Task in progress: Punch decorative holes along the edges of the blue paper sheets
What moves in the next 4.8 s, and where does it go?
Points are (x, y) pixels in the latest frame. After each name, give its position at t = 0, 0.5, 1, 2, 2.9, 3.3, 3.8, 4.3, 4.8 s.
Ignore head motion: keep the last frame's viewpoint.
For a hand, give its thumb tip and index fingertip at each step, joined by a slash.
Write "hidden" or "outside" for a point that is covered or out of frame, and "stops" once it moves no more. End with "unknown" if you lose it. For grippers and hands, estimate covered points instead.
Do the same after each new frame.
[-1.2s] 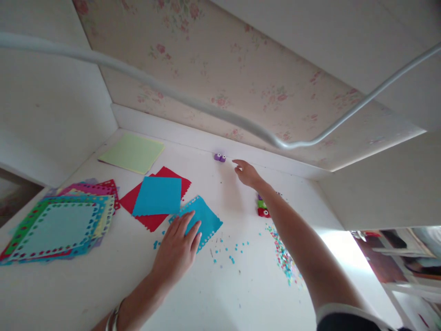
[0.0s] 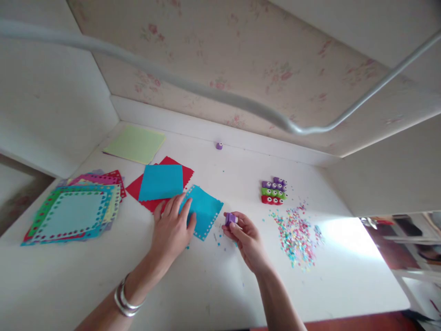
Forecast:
blue paper sheet with punched edges: (201, 211) (203, 215) (205, 213) (208, 216) stops
left hand: (193, 213)/(192, 200) (195, 214)/(187, 197) (201, 212)/(198, 206) (202, 215)/(198, 215) (201, 215)/(198, 212) (201, 215)/(198, 213) (201, 214)/(199, 212) (202, 217)/(201, 213) (201, 217)/(198, 217)

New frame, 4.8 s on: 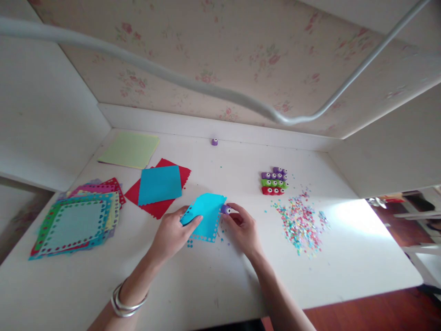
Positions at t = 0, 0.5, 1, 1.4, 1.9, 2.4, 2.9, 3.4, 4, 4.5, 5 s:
blue paper sheet with punched edges: (206, 215) (205, 215) (205, 216) (206, 218) (207, 220) (201, 213) (198, 209) (199, 206) stops
small purple craft punch: (226, 211) (225, 211) (225, 213) (225, 214) (224, 215) (223, 217) (222, 218) (221, 218) (221, 217) (225, 226) (244, 204)
left hand: (200, 215)/(197, 215) (200, 214)/(197, 212) (200, 216)/(197, 214) (202, 219)/(200, 216) (204, 220)/(203, 217) (204, 218)/(197, 198) (207, 224)/(207, 209) (207, 224)/(207, 209) (208, 224)/(209, 211) (206, 223)/(207, 211) (205, 221)/(206, 209)
right hand: (225, 215)/(226, 206) (225, 216)/(225, 207) (225, 218)/(223, 210) (225, 218)/(223, 210) (224, 217)/(223, 211) (223, 215)/(221, 216) (224, 213)/(224, 216) (222, 214)/(229, 221) (221, 214)/(230, 225) (228, 220)/(233, 224) (251, 206)/(245, 200)

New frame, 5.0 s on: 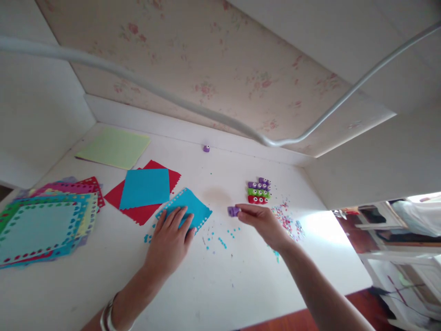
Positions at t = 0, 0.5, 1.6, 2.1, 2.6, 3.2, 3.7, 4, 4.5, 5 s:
blue paper sheet with punched edges: (188, 211) (188, 211) (188, 211) (188, 214) (186, 221) (194, 215) stops
small purple craft punch: (233, 211) (260, 177) (254, 179) stops
small purple craft punch: (206, 148) (206, 148) (206, 148) (206, 148) (219, 168) (221, 211) stops
left hand: (192, 228)/(194, 216) (192, 227)/(194, 215) (191, 227)/(194, 215) (182, 217)/(176, 202) (177, 217)/(172, 210) (186, 215)/(183, 214) stops
right hand: (239, 214)/(233, 208) (262, 177)/(257, 176) (265, 170)/(262, 169) (211, 157)/(203, 147) (218, 168)/(216, 168) (228, 210)/(224, 207) (222, 211)/(220, 206) stops

